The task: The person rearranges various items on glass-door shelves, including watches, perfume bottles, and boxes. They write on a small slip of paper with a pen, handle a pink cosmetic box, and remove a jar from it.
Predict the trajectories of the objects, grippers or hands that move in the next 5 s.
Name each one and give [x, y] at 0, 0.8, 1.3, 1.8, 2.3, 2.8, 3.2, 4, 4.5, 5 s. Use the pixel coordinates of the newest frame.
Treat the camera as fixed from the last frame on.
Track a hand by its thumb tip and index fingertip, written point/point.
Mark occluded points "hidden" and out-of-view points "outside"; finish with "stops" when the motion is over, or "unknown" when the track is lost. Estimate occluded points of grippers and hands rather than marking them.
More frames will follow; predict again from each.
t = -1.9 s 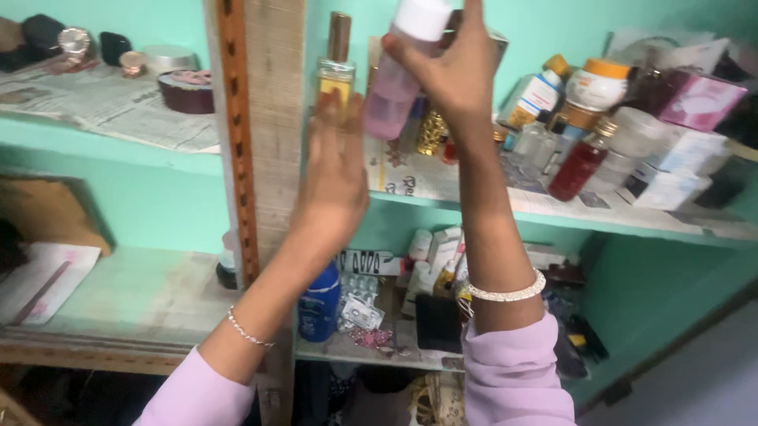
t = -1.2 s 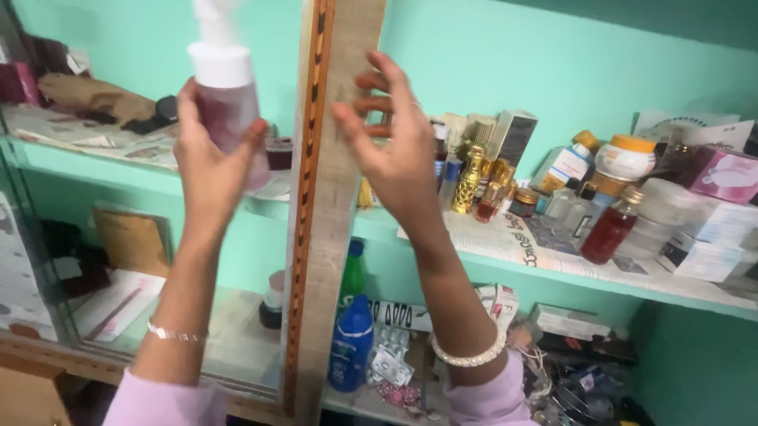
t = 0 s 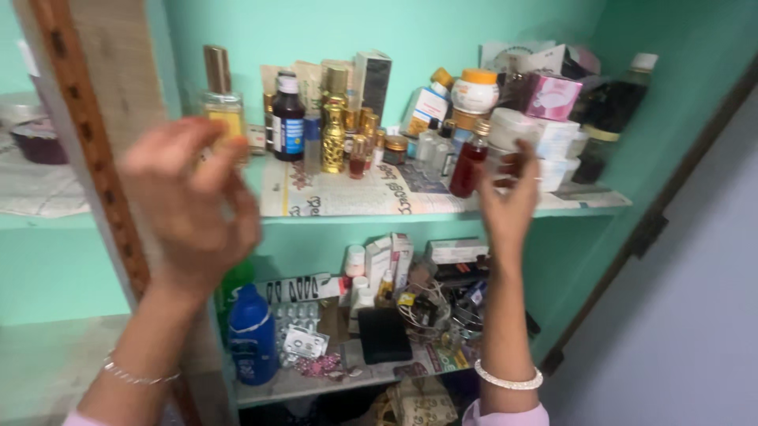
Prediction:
red liquid bottle with gold cap: [469, 164] [469, 164] [469, 164] [449, 165] [356, 160] [285, 154] [285, 156] [259, 145] [253, 150] [253, 150]
clear flat glass bottle with black cap: [441, 156] [441, 156] [441, 156] [441, 156] [441, 156] [441, 156] [441, 156] [441, 156] [441, 156] [461, 156]
left hand: [221, 178]/[232, 147] [313, 191]/[320, 174] [317, 201]/[321, 190] [313, 207]/[315, 196] [287, 213]/[290, 200] [269, 231]/[270, 214] [265, 235]/[267, 220] [269, 239]/[271, 205] [301, 235]/[306, 203] [384, 220]/[380, 204]
right hand: [483, 164]/[524, 138] [534, 148]/[535, 154] [494, 194]/[487, 170] [469, 188]/[465, 173] [367, 186]/[379, 169] [290, 183]/[313, 173] [280, 173]/[308, 155] [246, 157]/[265, 157] [468, 140]/[457, 149] [445, 167]/[477, 136]

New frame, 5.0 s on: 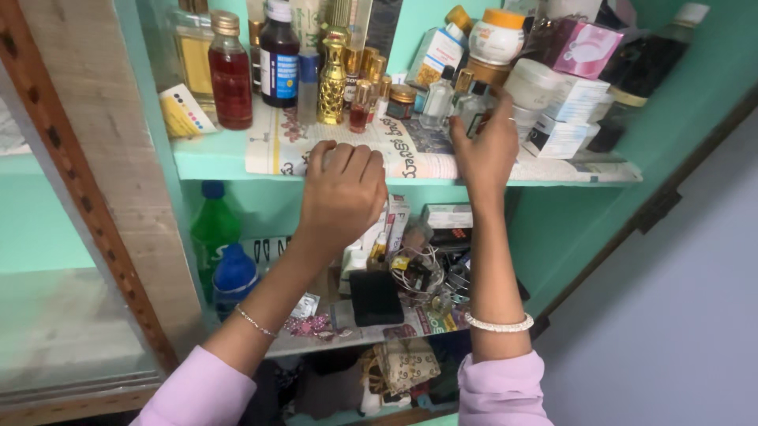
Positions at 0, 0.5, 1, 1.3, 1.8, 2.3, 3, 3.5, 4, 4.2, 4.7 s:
yellow-orange cream tube: [458, 19] [458, 19] [458, 19] [458, 19] [458, 19] [458, 19] [458, 19] [458, 19] outside outside outside
left hand: [380, 178]/[377, 159] [378, 175]/[374, 162] [379, 174]/[374, 163] [375, 176]/[371, 164] [374, 180]/[371, 163] stops
right hand: [450, 121]/[491, 87] [457, 124]/[484, 110] [455, 121]/[468, 120] [482, 86]/[485, 78] [418, 59]/[425, 29] [422, 61]/[415, 43] [496, 24]/[514, 2] [468, 41]/[507, 15] [443, 19]/[444, 5] [451, 26]/[450, 23] outside

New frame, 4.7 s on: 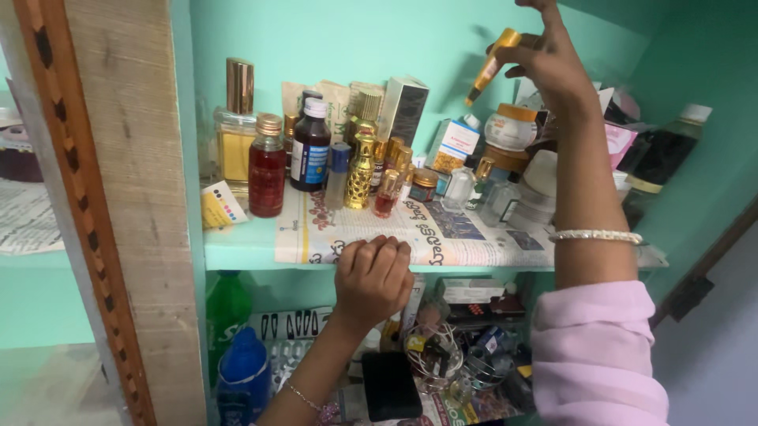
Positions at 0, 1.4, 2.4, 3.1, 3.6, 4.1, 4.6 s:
yellow-orange cream tube: [490, 67] [437, 184] [403, 197] [393, 201] [397, 198] [394, 195] [383, 181]
left hand: [404, 261]/[403, 241] [414, 229]/[368, 178] [400, 204]/[403, 172] [394, 203]/[393, 175] [392, 198]/[393, 173] [386, 193]/[382, 171] [374, 180]/[364, 167]
right hand: [504, 53]/[516, 13] [457, 209]/[473, 206] [446, 181]/[440, 189] [437, 193]/[423, 198] [434, 207]/[432, 182] [428, 206]/[431, 181] [432, 200]/[436, 180]

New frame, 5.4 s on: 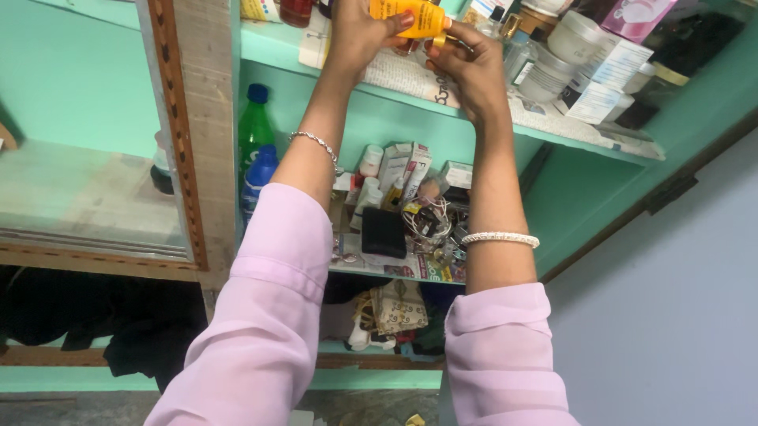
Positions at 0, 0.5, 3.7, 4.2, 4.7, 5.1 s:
yellow-orange cream tube: [410, 17] [416, 17] hidden [443, 41] [440, 33] [438, 46]
right hand: [434, 51]/[435, 24] [436, 49]/[440, 20] [462, 39]/[460, 41] [469, 35]/[467, 32] [461, 31]/[459, 21] [450, 19]/[444, 50]

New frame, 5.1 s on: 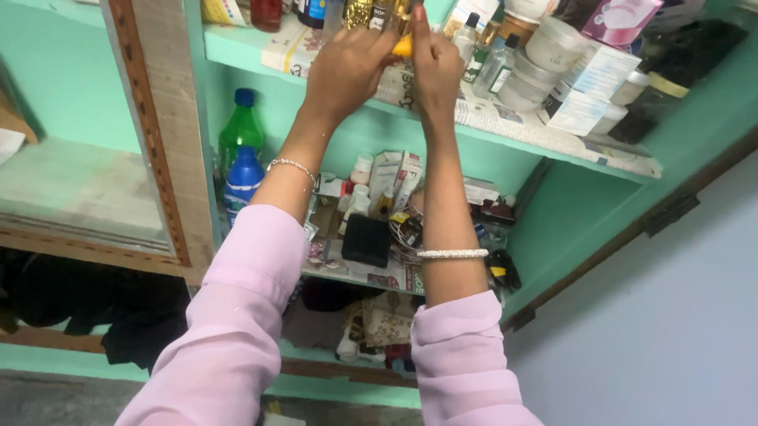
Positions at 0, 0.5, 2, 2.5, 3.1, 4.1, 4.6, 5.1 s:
pink cosmetic box: [619, 20] [619, 20] [405, 41] [407, 44] [414, 38] [306, 186] [269, 235] [231, 240]
left hand: [394, 56]/[388, 43] [400, 61]/[389, 27] [407, 67]/outside [417, 63]/[397, 5] [413, 65]/outside [289, 181]/[308, 126] [266, 217]/[277, 186] [161, 265]/[208, 174]
right hand: [416, 18]/[415, 51] [426, 22]/[426, 44] [400, 78]/[433, 27] [401, 77]/[436, 28] [404, 80]/[431, 46] [310, 221]/[336, 151] [300, 255]/[306, 212] [249, 269]/[272, 217]

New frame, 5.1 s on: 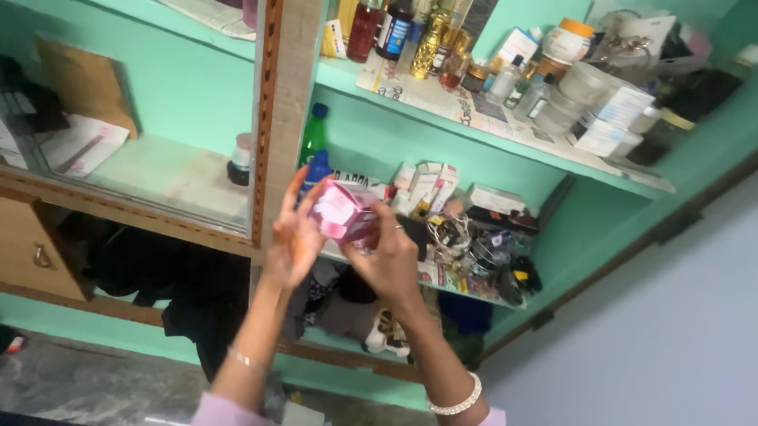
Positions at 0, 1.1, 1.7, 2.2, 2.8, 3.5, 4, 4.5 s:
pink cosmetic box: [343, 213] [360, 205] [328, 200] [278, 200] [297, 225] [346, 240] [370, 248] [376, 249]
left hand: [301, 226]/[315, 167] [381, 217]/[356, 184] [345, 210]/[320, 179] [299, 207]/[282, 182] [305, 232]/[298, 206] [341, 242]/[341, 223] [368, 245]/[367, 228] [373, 246]/[375, 233]
right hand: [341, 243]/[365, 201] [384, 217]/[374, 181] [349, 222]/[346, 178] [299, 221]/[300, 184] [332, 245]/[328, 223] [367, 281]/[359, 255] [380, 269]/[392, 240] [382, 271]/[396, 249]

